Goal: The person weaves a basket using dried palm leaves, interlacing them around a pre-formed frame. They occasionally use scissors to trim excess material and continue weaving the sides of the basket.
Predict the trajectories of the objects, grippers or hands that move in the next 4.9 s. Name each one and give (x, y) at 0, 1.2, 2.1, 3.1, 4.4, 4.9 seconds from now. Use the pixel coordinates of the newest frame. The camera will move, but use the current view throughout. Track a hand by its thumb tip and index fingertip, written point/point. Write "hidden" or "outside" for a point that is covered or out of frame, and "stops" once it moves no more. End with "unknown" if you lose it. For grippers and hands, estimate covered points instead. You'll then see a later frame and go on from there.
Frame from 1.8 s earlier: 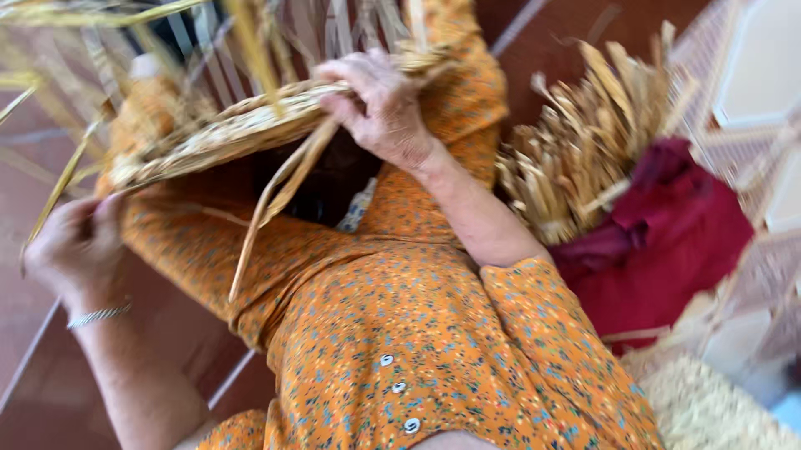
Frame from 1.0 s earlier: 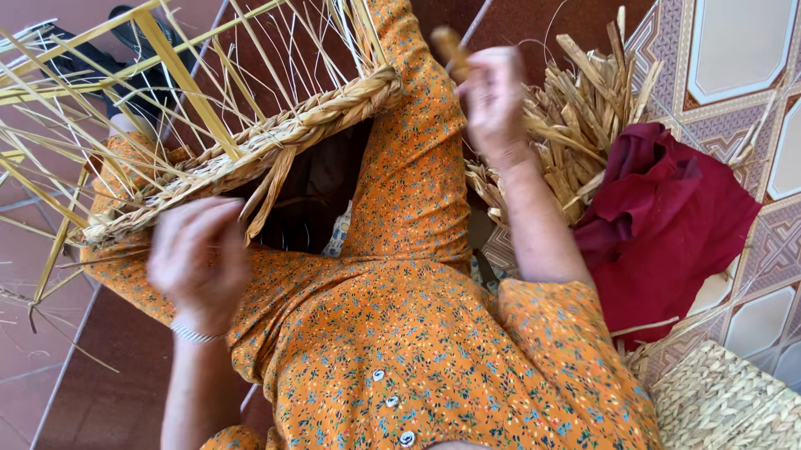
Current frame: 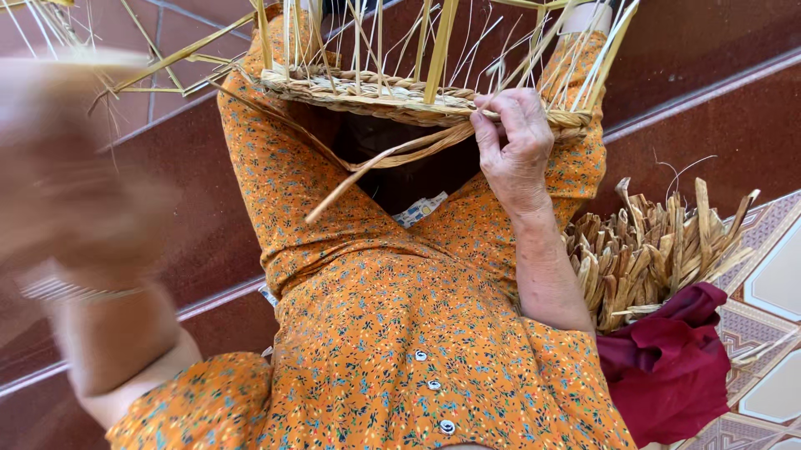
dried palm leaf strand: (357, 165) (318, 138) (316, 117) (304, 164) (305, 182) (311, 123)
left hand: (142, 95)/(109, 91) (480, 124)/(468, 110) (415, 102)/(409, 82) (403, 101)/(423, 45) (387, 179)/(386, 151) (412, 145)/(423, 143)
right hand: (475, 113)/(483, 100) (484, 99)/(493, 99) (457, 119)/(461, 103) (455, 110)/(452, 101) (448, 81)/(440, 79) (452, 99)/(453, 87)

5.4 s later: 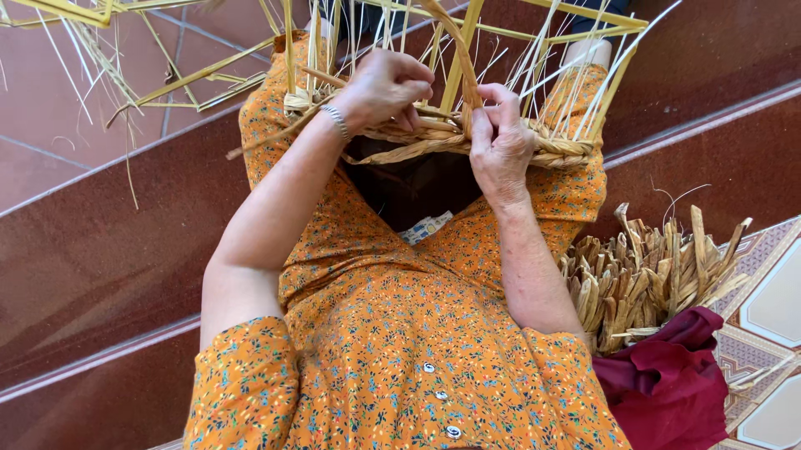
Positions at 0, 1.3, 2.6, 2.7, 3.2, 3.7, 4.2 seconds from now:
dried palm leaf strand: (466, 63) (437, 140) (330, 126) (337, 133) (340, 127) (327, 121) hidden
left hand: (427, 90)/(430, 84) (423, 173)/(419, 189) (246, 115)/(280, 99) (329, 142)/(305, 121) (405, 180)/(387, 174) (401, 154)/(401, 129) (409, 101)/(387, 68)
right hand: (480, 109)/(485, 92) (441, 97)/(450, 100) (450, 136)/(445, 120) (451, 146)/(438, 118) (452, 157)/(435, 113) (441, 127)/(441, 109) (440, 124)/(442, 112)

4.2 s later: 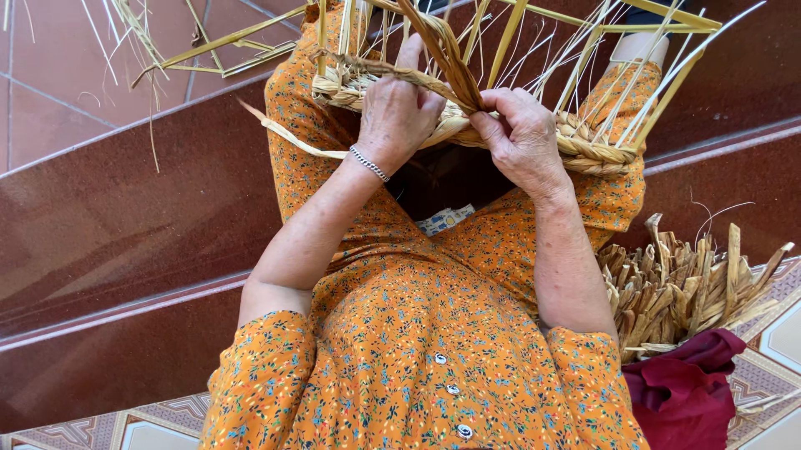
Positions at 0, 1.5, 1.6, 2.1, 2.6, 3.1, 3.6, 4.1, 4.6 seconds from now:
left hand: (442, 86)/(424, 49) (404, 118)/(403, 107) (410, 159)/(400, 145) (323, 141)/(341, 111) (388, 163)/(380, 147) (424, 108)/(430, 95) (402, 101)/(413, 104) (383, 115)/(375, 103) (391, 147)/(382, 134)
right hand: (473, 115)/(476, 102) (461, 107)/(468, 116) (464, 106)/(470, 117) (462, 99)/(484, 78) (452, 116)/(447, 95) (451, 112)/(447, 101) (443, 99)/(447, 95) (436, 94)/(442, 103) (436, 83)/(426, 70)

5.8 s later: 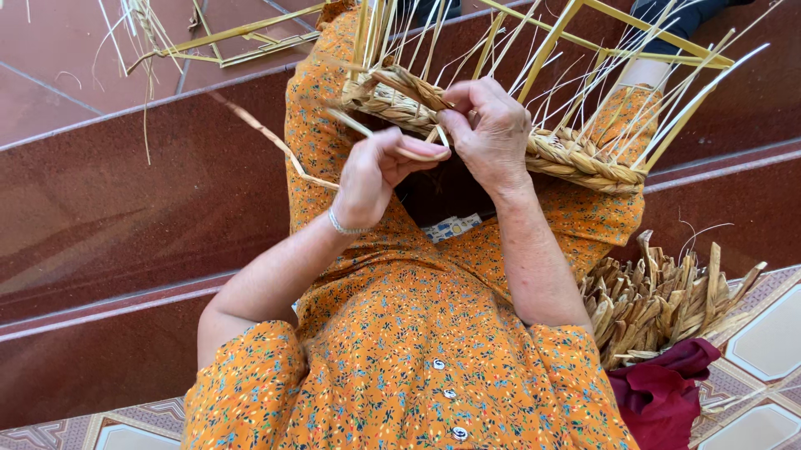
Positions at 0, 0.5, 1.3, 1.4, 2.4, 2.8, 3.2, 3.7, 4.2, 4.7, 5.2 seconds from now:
left hand: (394, 129)/(428, 141) (400, 126)/(399, 124) (371, 120)/(370, 113) (366, 115)/(372, 92) (378, 95)/(371, 81) (396, 136)/(382, 121) (390, 109)/(392, 93) (417, 41)/(404, 39) (393, 116)/(380, 68) (373, 88)/(346, 71) (362, 88)/(348, 81)
right hand: (445, 112)/(449, 104) (442, 103)/(450, 109) (438, 128)/(437, 106) (432, 118)/(433, 98) (424, 99)/(428, 92) (414, 85)/(410, 73) (414, 115)/(409, 97) (427, 98)/(422, 84) (407, 100)/(403, 88) (425, 104)/(422, 94) (621, 166)/(666, 141)

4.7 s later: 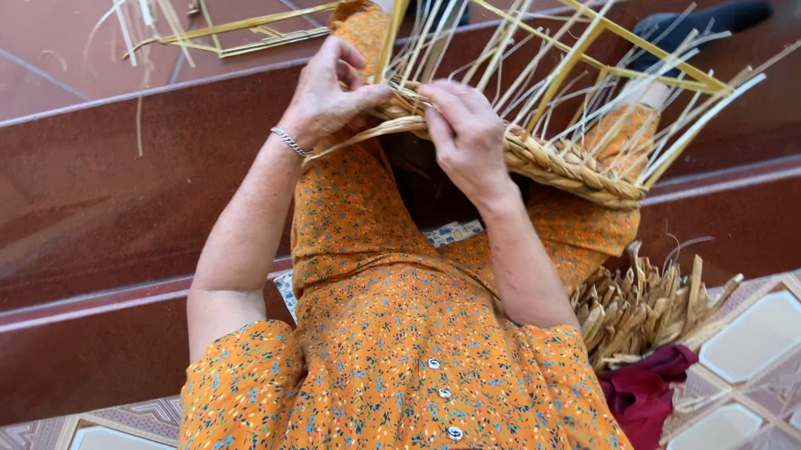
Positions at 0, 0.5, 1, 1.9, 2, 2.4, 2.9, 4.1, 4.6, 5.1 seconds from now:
partly woven basket on yellow frame: (508, 130) (498, 127) (553, 91) (513, 85) (508, 84) (512, 78) (522, 77) (569, 102) (569, 102) (562, 100)
long dried palm leaf strands: hidden hidden hidden hidden hidden (698, 300) (714, 310) (535, 255) (458, 218) (134, 157)
left hand: (386, 92)/(360, 73) (375, 91)/(361, 84) (420, 80)/(406, 80) (411, 72)/(400, 74) (411, 72)/(398, 75) (410, 70)/(397, 70) (410, 69)/(397, 70) (481, 186)/(493, 175) (319, 137)/(335, 142) (97, 113)/(76, 106)
right hand: (439, 112)/(437, 101) (620, 180)/(662, 158) (622, 111)/(661, 84) (637, 210)/(639, 207) (658, 246)/(659, 245) (710, 284)/(724, 284) (737, 297)/(741, 298) (498, 196)/(470, 213) (463, 203)/(462, 182) (462, 105)/(465, 87)

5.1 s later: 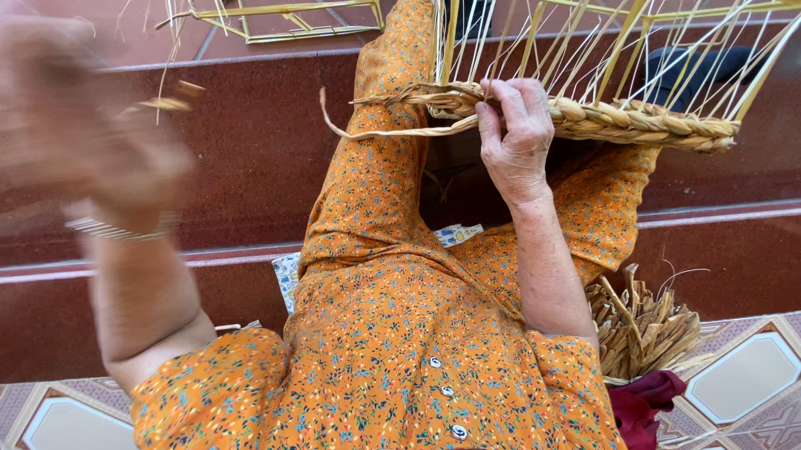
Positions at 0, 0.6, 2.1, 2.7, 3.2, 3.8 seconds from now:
long dried palm leaf strands: (169, 103) (318, 74) (314, 83) (310, 83) (299, 120) (417, 138)
left hand: (141, 54)/(125, 42) (474, 115)/(482, 84) (473, 112)/(482, 101) (486, 66)/(483, 52) (439, 91)/(446, 91) (434, 122)/(424, 121)
right hand: (483, 104)/(488, 86) (484, 128)/(494, 126) (489, 96)/(487, 94) (494, 101)/(492, 98) (480, 98)/(482, 90) (472, 92)/(483, 99)

